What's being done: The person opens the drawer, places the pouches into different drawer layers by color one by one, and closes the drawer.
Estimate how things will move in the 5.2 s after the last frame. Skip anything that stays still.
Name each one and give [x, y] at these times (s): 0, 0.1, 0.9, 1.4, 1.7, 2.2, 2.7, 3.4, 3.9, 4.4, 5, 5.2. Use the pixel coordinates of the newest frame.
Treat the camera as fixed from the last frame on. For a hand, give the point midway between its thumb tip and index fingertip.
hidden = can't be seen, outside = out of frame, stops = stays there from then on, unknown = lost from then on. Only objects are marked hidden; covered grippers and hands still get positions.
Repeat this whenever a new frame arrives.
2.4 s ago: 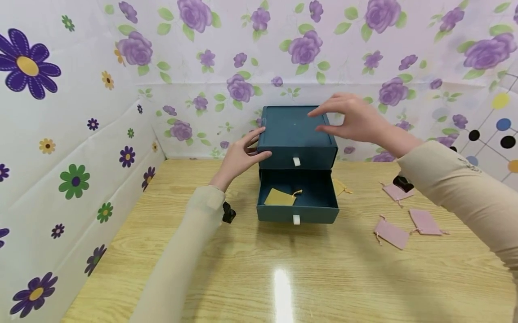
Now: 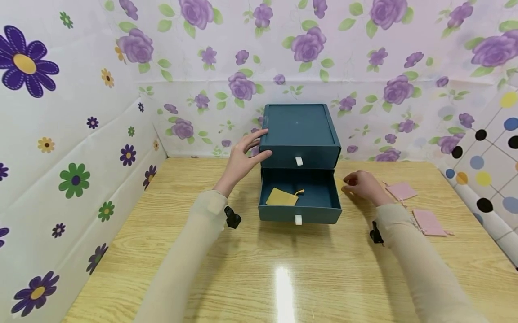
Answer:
yellow drawstring pouch: [340, 186] [340, 186] [340, 186] [341, 186] [343, 187] [345, 185] [355, 167] [361, 133] [340, 122] [307, 146] [292, 175] [289, 181]
right hand: [338, 184] [338, 184] [340, 185] [342, 185] [344, 184] [348, 177] [356, 158] [362, 120] [338, 106] [302, 132] [279, 166] [274, 174]

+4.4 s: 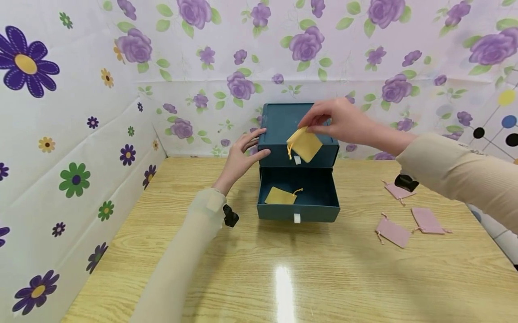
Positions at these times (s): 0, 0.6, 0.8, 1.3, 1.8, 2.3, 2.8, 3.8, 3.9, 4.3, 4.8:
yellow drawstring pouch: [305, 144] [290, 174] [287, 180] [285, 191] [287, 192] [285, 191] [282, 196] stops
right hand: [300, 130] [277, 164] [272, 172] [269, 186] [271, 186] [270, 185] [271, 180] [305, 171] [311, 169] [331, 167] [351, 166]

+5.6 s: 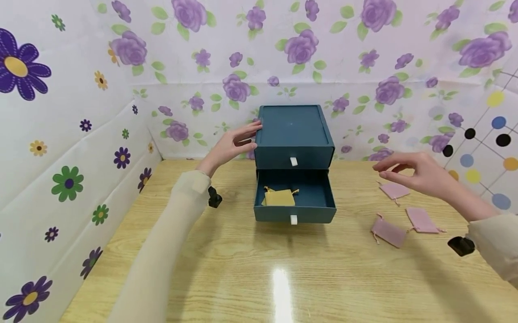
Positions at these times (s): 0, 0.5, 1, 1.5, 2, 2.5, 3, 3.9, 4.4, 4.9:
right hand: [372, 171] [381, 181] [384, 192] [381, 200] [369, 207] [355, 210] [343, 210] [311, 217] [292, 222] [291, 222]

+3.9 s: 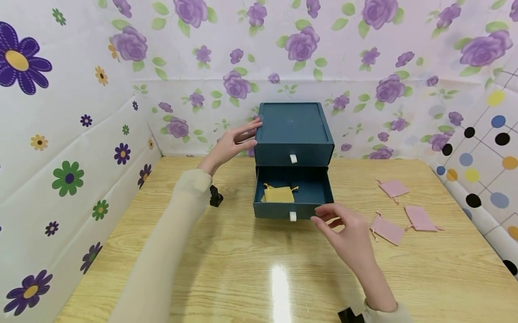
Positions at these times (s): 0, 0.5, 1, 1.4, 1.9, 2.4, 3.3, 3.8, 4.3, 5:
teal drawer with white tab: [295, 196] [295, 196] [294, 196] [294, 196] [294, 195] [293, 191] [292, 182] [292, 178] stops
right hand: [310, 214] [291, 219] [290, 219] [290, 218] [291, 217] [290, 209] [289, 192] [288, 184] stops

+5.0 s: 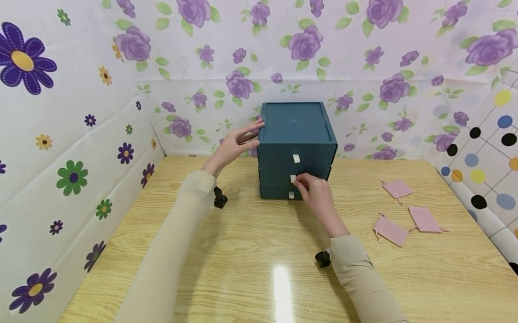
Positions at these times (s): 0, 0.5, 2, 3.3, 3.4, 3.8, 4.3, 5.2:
teal drawer with white tab: [293, 191] [293, 191] [292, 195] [293, 208] [293, 210] [294, 214] stops
right hand: [290, 181] [290, 192] [290, 201] [292, 225] [292, 227] [293, 235] [292, 236] [347, 203]

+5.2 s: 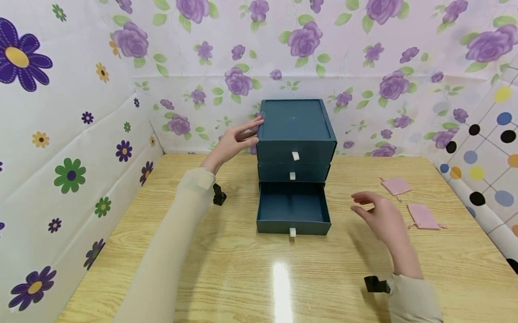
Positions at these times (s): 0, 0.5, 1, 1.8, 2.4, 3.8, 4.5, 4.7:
pink drawstring pouch: [390, 228] [390, 228] [388, 228] [384, 219] [362, 195] [285, 202] [279, 213] [279, 213]
right hand: [346, 201] [377, 207] [381, 220] [378, 209] [358, 185] [275, 193] [269, 191] [271, 187]

